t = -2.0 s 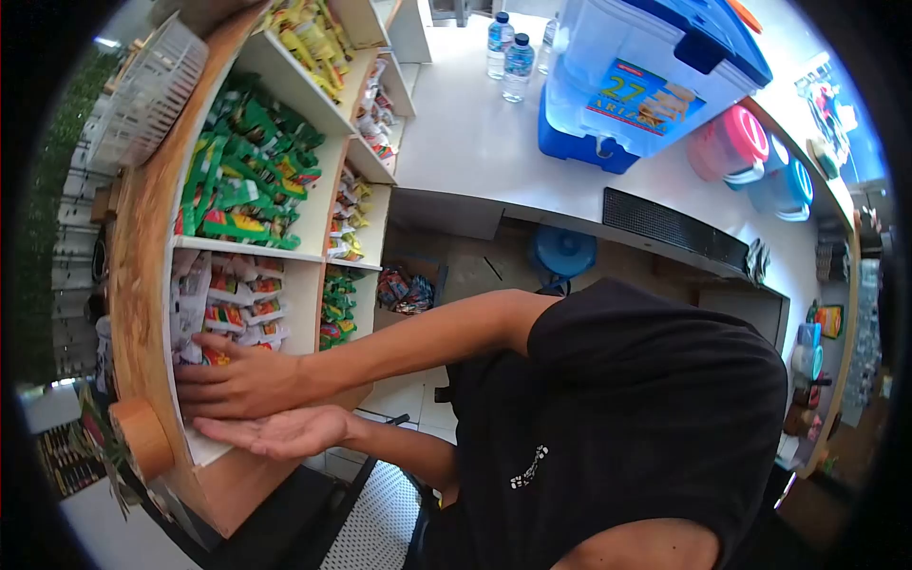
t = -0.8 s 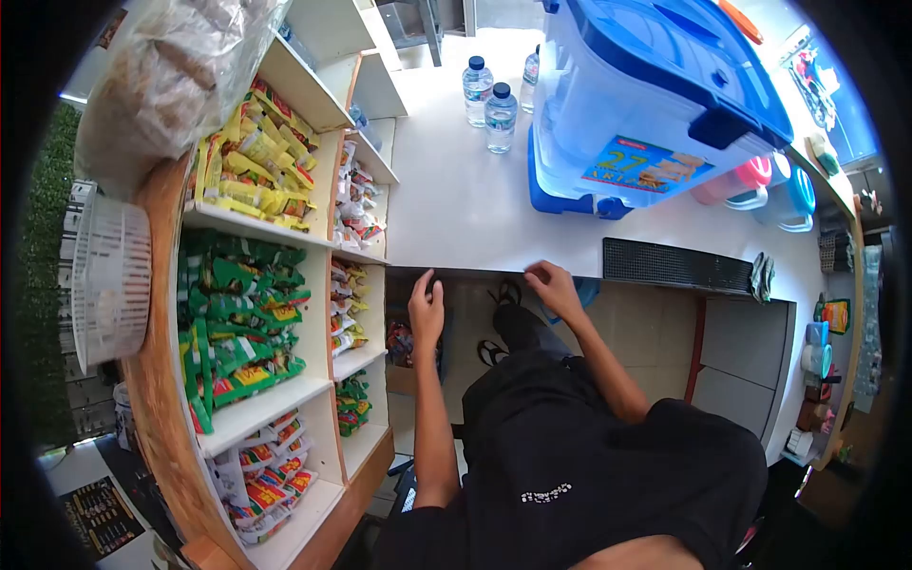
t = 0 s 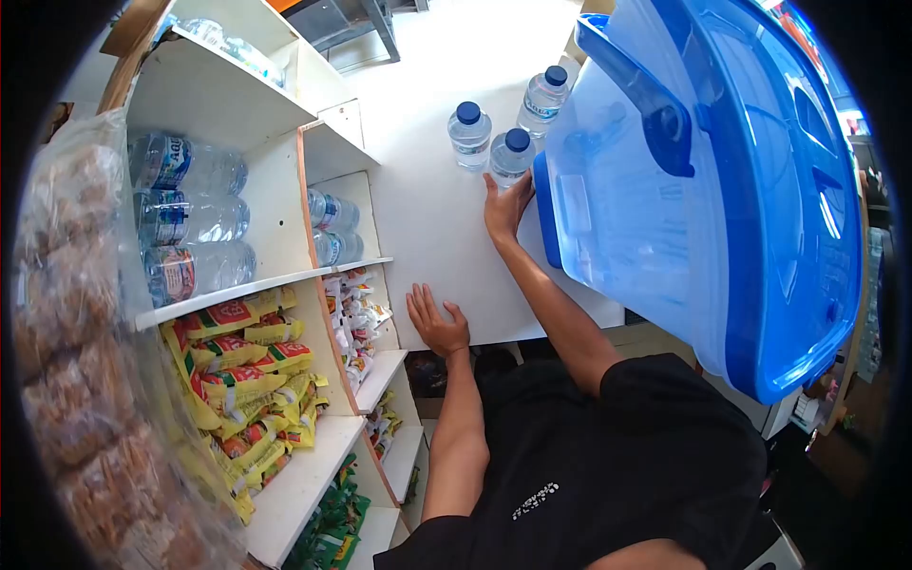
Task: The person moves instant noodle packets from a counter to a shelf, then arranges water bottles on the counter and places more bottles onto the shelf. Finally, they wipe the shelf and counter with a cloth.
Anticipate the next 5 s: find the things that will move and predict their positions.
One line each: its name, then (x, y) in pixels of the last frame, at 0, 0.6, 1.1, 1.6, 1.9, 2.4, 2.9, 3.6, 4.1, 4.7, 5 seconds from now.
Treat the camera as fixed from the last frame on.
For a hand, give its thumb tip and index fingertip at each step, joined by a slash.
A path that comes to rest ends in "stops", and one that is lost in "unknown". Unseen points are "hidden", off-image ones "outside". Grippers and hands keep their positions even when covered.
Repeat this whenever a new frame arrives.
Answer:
water bottle with dark blue cap: (469, 135) (469, 135) (469, 135) (475, 127) (496, 112) stops
water bottle with light blue cap: (228, 47) (228, 47) (228, 47) (228, 47) (228, 47) (228, 47) (228, 47) (440, 76) (466, 76) (482, 75) (482, 73)
right hand: (485, 178)/(527, 164) (489, 159)/(530, 152) (464, 196)/(466, 185) (442, 155)/(452, 141) (460, 139)/(469, 124) (295, 67)/(305, 43) (244, 94)/(257, 48) (431, 100)/(461, 76) (435, 111)/(473, 114) (429, 92)/(458, 85) (409, 66)/(407, 64)

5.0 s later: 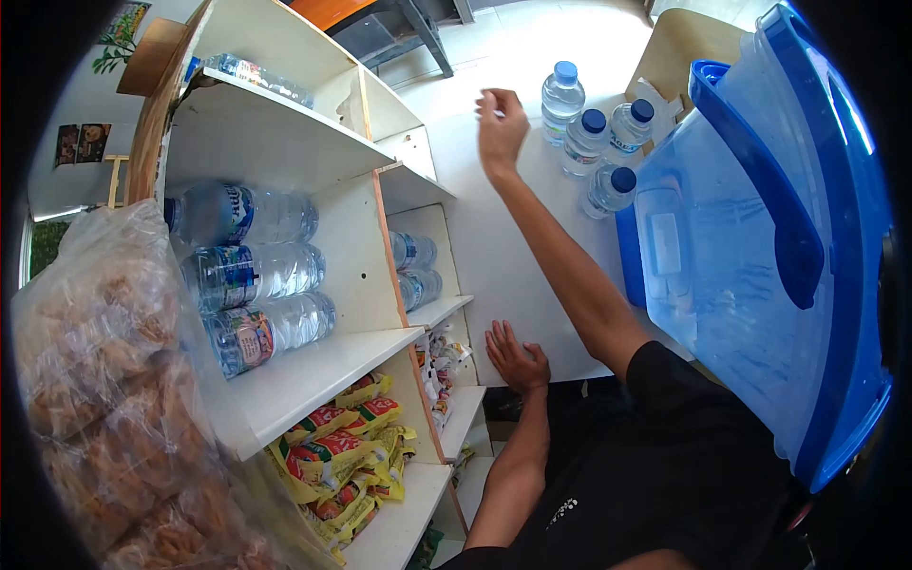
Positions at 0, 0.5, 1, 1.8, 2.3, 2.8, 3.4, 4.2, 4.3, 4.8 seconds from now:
water bottle with dark blue cap: (256, 78) hidden hidden (391, 54) (503, 127) stops
unlabelled water bottle with pale blue cap: hidden hidden hidden hidden hidden hidden hidden (417, 85) (459, 114) (540, 191)
right hand: (485, 95)/(482, 93) (276, 108)/(268, 70) (273, 123)/(280, 83) (367, 89)/(402, 39) (484, 145)/(517, 119) (461, 166)/(472, 161) (260, 150)/(259, 114) (403, 144)/(403, 80) (437, 169)/(450, 103) (515, 212)/(547, 181)

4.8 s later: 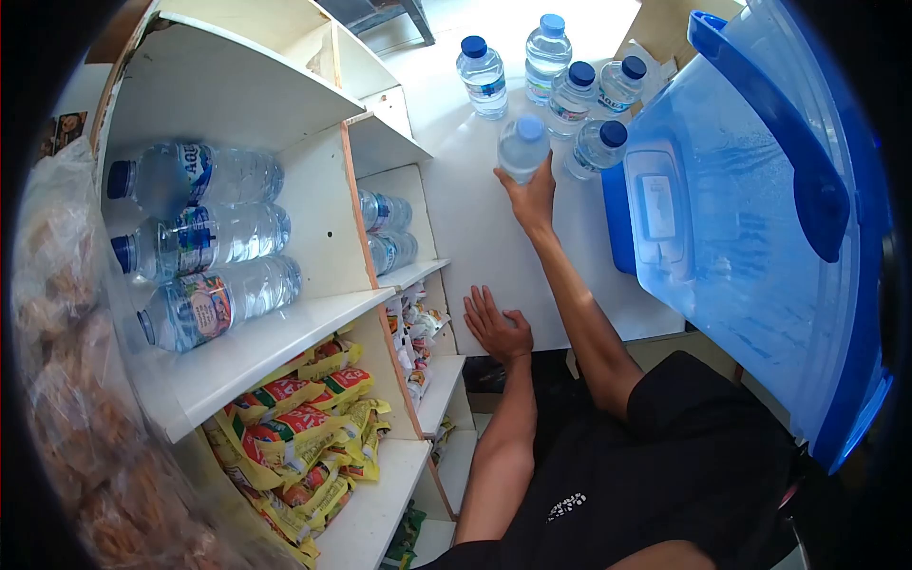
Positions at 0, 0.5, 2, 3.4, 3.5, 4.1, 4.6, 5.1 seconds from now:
unlabelled water bottle with pale blue cap: (523, 147) (520, 119) (526, 102) stops
water bottle with dark blue cap: (383, 212) (383, 212) (403, 209) (600, 206) (603, 195) stops
water bottle with dark blue cap: (392, 252) (392, 252) (392, 252) (392, 252) (392, 252) (392, 252) (386, 251) (492, 190)
right hand: (495, 169)/(530, 138) (504, 153)/(540, 138) (411, 232)/(399, 185) (577, 229)/(608, 217) (564, 240)/(584, 223) (506, 233)/(503, 210) (400, 265)/(365, 230) (489, 213)/(504, 168)

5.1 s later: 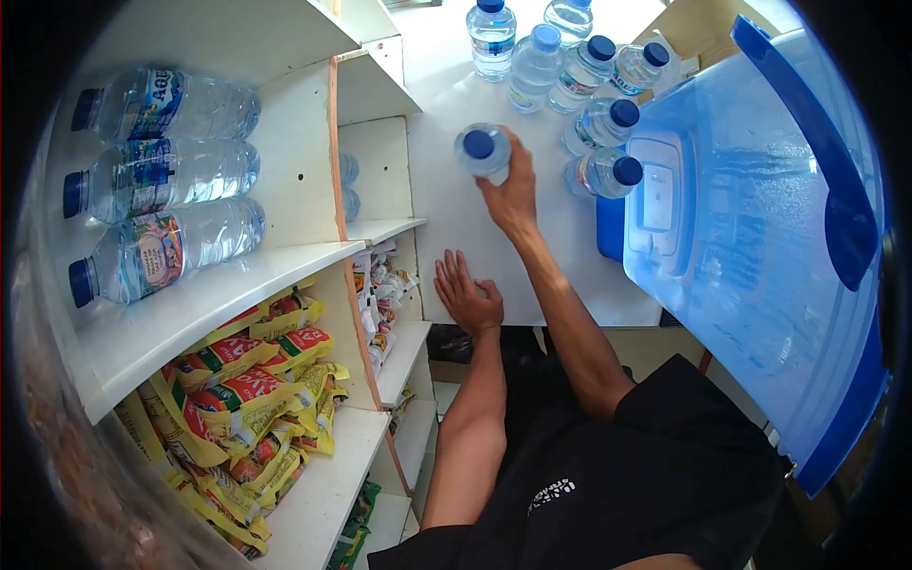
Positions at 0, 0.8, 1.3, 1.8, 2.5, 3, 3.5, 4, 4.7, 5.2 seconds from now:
water bottle with dark blue cap: (484, 151) (535, 127) (561, 111) stops
water bottle with dark blue cap: (348, 170) (348, 170) (348, 170) (344, 147) (435, 115) (482, 73) stops
water bottle with dark blue cap: (349, 204) (349, 204) (349, 204) (349, 204) (349, 204) (349, 204) hidden hidden (498, 198) (532, 170)
right hand: (476, 175)/(500, 130) (487, 163)/(494, 127) (474, 158)/(476, 137) (328, 188)/(309, 143) (430, 143)/(458, 97) (464, 134)/(487, 114) (435, 127)/(443, 100) (331, 228)/(309, 197) (489, 224)/(501, 173) (511, 232)/(531, 201)

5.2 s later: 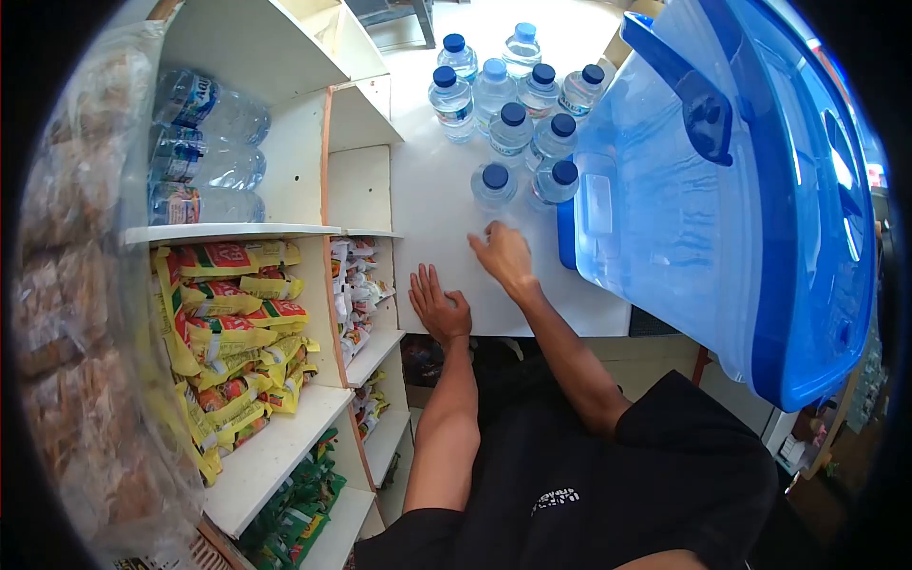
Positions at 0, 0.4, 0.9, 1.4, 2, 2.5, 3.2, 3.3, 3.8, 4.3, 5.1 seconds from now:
water bottle with dark blue cap: (493, 187) (510, 180) stops
water bottle with blue Aqua label: (208, 104) (208, 104) (208, 104) hidden hidden (313, 129) (457, 143) (456, 147) (462, 142) stops
water bottle with blue-green label: (205, 158) (205, 158) (205, 158) (205, 158) (205, 158) (205, 158) (205, 158) (205, 158) (205, 158) (209, 147) (216, 130)
right hand: (475, 242)/(493, 215) (466, 216)/(486, 178) (266, 126)/(261, 90) (163, 104)/(136, 94) (186, 91)/(172, 64) (328, 88)/(356, 87) (442, 114)/(454, 107) (443, 118)/(452, 112) (428, 131)/(438, 113) (184, 199)/(163, 126) (214, 187)/(227, 110)

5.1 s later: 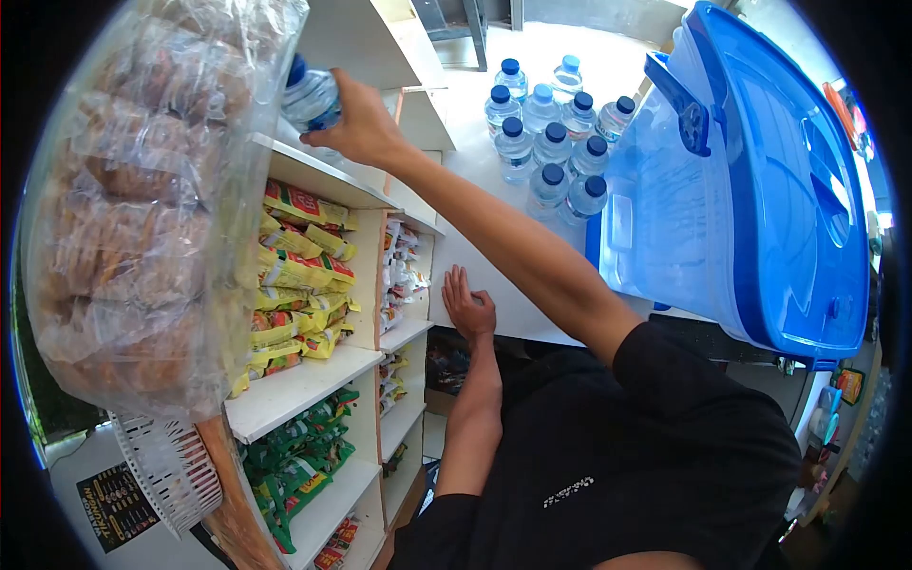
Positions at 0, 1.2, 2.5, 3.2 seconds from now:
water bottle with blue-green label: (312, 98) (561, 240) (573, 235) (573, 235)
water bottle with pink label: hidden hidden (284, 149) (379, 126)
right hand: (301, 144)/(321, 85) (544, 256)/(576, 247) (278, 161)/(279, 145) (361, 179)/(361, 131)

